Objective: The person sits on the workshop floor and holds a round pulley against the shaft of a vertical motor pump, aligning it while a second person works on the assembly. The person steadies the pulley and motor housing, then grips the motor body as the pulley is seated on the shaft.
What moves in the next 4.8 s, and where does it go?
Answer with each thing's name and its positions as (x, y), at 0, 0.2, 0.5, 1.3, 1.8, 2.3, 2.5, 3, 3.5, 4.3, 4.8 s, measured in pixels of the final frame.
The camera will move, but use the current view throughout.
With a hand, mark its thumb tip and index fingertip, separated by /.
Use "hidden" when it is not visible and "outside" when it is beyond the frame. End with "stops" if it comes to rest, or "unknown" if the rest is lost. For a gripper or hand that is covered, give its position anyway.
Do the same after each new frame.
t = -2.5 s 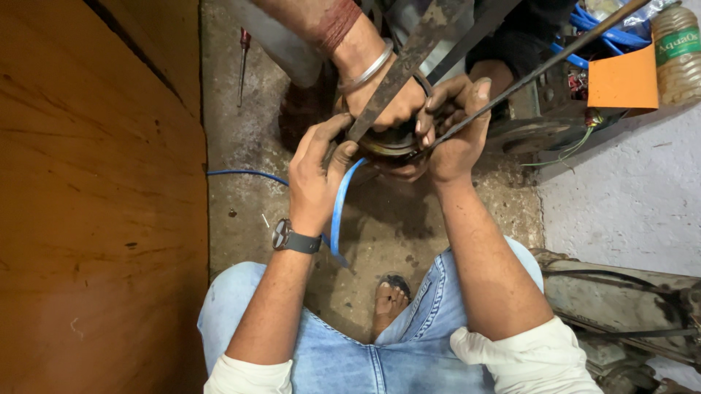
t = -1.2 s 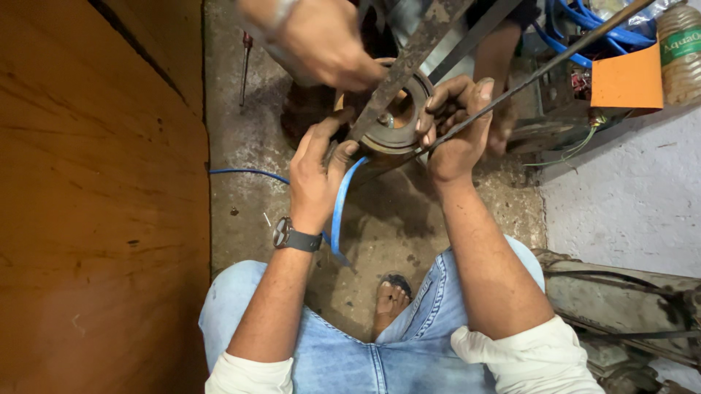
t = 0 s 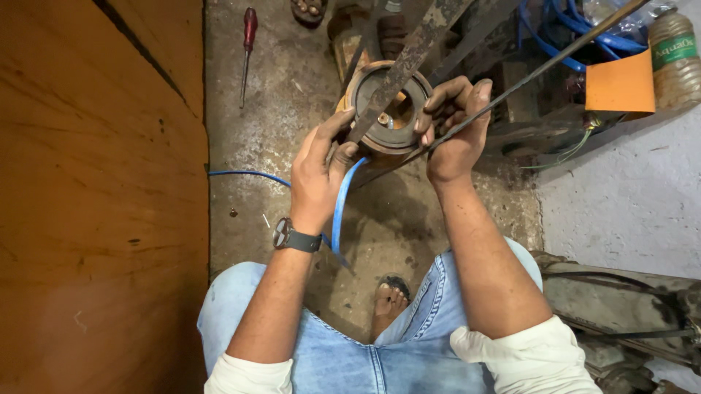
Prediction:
left hand: (355, 143)/(348, 112) (357, 144)/(347, 113) (356, 143)/(346, 112) (360, 147)/(340, 134) (357, 146)/(340, 131) (360, 146)/(343, 118) (361, 145)/(342, 123) (359, 147)/(341, 110) (362, 146)/(342, 119) (360, 145)/(342, 129) (361, 145)/(343, 129)
right hand: (491, 85)/(435, 108) (492, 86)/(434, 109) (491, 85)/(434, 107) (458, 107)/(451, 31) (454, 109)/(458, 35) (453, 107)/(454, 36) (450, 106)/(452, 35) (451, 107)/(452, 36) (452, 105)/(454, 32) stops

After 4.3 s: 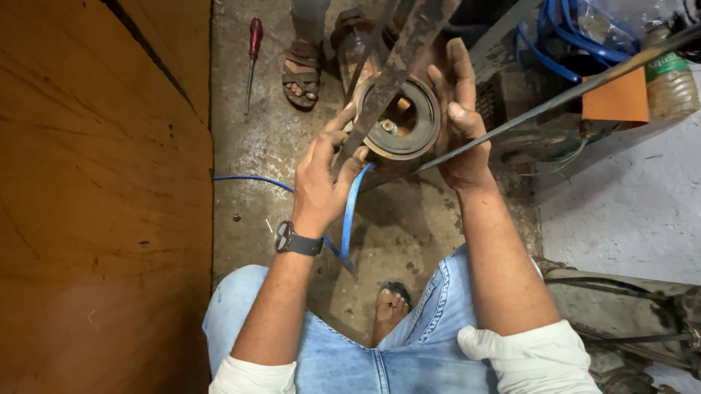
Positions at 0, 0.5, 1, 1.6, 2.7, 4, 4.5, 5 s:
left hand: (365, 151)/(347, 135) (366, 151)/(348, 136) (366, 150)/(346, 134) (365, 150)/(345, 138) (368, 151)/(350, 136) (361, 153)/(347, 126) (365, 152)/(350, 128) (366, 151)/(351, 111)
right hand: (455, 114)/(457, 46) (457, 113)/(460, 44) (454, 114)/(456, 45) (455, 112)/(458, 45) (457, 111)/(458, 46) (453, 115)/(450, 48) (442, 105)/(443, 48) (446, 105)/(447, 50)

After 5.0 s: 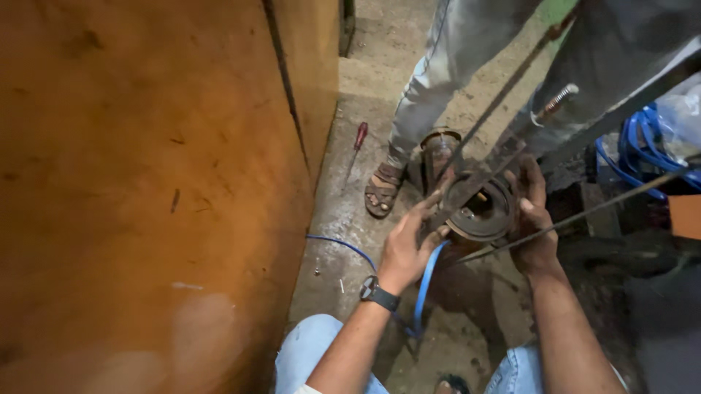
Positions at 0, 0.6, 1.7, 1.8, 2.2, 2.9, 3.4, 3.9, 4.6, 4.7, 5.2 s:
left hand: (444, 232)/(435, 198) (436, 235)/(426, 217) (438, 233)/(431, 207) (440, 233)/(430, 204) (441, 232)/(430, 213) stops
right hand: (522, 204)/(525, 160) (527, 206)/(529, 154) (528, 211)/(518, 218) (529, 211)/(515, 209) (527, 214)/(511, 207) (527, 195)/(520, 155) (524, 223)/(525, 218) (515, 206)/(515, 191) (510, 208)/(506, 191) stops

